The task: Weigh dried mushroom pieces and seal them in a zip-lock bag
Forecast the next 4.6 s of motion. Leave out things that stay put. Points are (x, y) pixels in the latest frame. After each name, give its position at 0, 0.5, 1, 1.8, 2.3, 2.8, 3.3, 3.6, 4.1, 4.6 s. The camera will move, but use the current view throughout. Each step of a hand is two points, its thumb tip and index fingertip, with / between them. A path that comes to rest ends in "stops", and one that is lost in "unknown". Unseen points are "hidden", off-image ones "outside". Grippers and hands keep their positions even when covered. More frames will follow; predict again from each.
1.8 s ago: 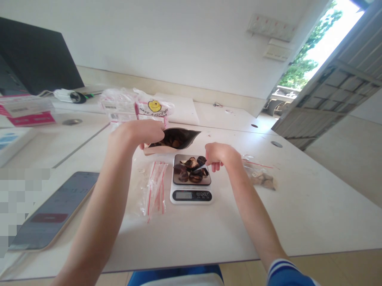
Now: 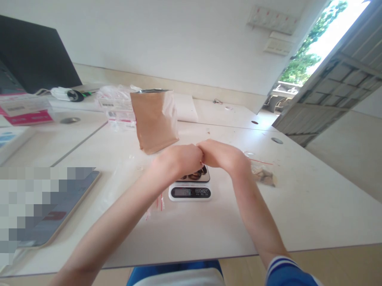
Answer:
clear zip-lock bag with red seal: (143, 186) (143, 186) (143, 186) (137, 187) (180, 108) (214, 78) (225, 83) (218, 92) (184, 100) (158, 145)
left hand: (200, 159)/(196, 168) (193, 161)/(182, 162) (177, 117)/(182, 122) (195, 115)/(190, 128) (184, 98)/(195, 73) (211, 94)/(216, 88) (223, 100)/(227, 80) (218, 96)/(222, 85) (154, 54)/(171, 70) (150, 114)/(150, 129)
right hand: (202, 161)/(199, 164) (186, 156)/(188, 161) (141, 189)/(148, 175) (142, 189)/(151, 179) (196, 100)/(190, 108) (214, 87)/(212, 104) (220, 86)/(214, 104) (222, 82)/(212, 110) (220, 93)/(220, 121) (192, 160)/(192, 151)

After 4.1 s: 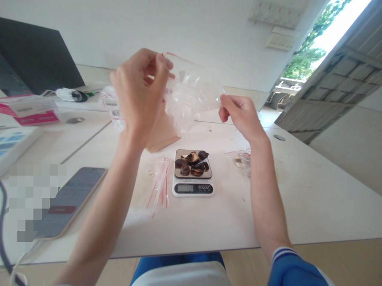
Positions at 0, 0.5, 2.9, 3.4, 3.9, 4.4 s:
clear zip-lock bag with red seal: (188, 97) (163, 140) hidden (149, 152) (149, 155) (150, 158)
handful of brown and cream dried mushroom pieces: (193, 158) (193, 158) hidden (157, 158) (159, 161) (161, 164)
handful of dark dried mushroom caps: (191, 170) (191, 170) (191, 170) (183, 163) (179, 136) (171, 147)
left hand: (158, 53)/(175, 68) (154, 111)/(155, 127) unknown
right hand: (222, 90)/(222, 117) (195, 156)/(194, 148) (178, 138)/(173, 139) (184, 163)/(179, 160) (176, 136)/(173, 132) (176, 149)/(167, 147)

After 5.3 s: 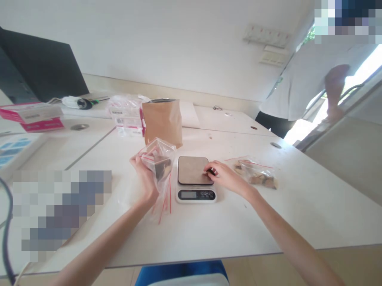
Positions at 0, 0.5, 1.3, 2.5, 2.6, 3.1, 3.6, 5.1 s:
clear zip-lock bag with red seal: (158, 161) (168, 165) (183, 180) (192, 197) (192, 200) (193, 203) (193, 205) (195, 209)
single dried mushroom piece: (210, 172) (170, 164) hidden hidden hidden hidden hidden hidden
handful of brown and cream dried mushroom pieces: (160, 168) (166, 172) (182, 183) (193, 202) (194, 206) (193, 207) (192, 208) (194, 213)
handful of dark dried mushroom caps: (162, 165) (169, 170) (186, 183) (195, 198) (195, 202) (195, 203) (193, 205) (193, 211)
left hand: (138, 156)/(144, 158) (149, 158)/(152, 161) unknown
right hand: (209, 173)/(204, 173) (180, 152)/(173, 147) (185, 189)/(194, 177) (218, 180)/(217, 186) (218, 183)/(216, 186) (225, 186)/(218, 192) (222, 188)/(216, 193) (214, 198)/(215, 201)

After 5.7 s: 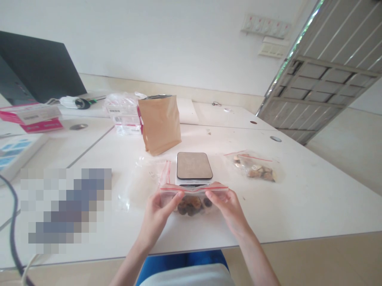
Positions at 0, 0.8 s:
right hand: (206, 191)/(204, 193) (200, 192)/(196, 192)

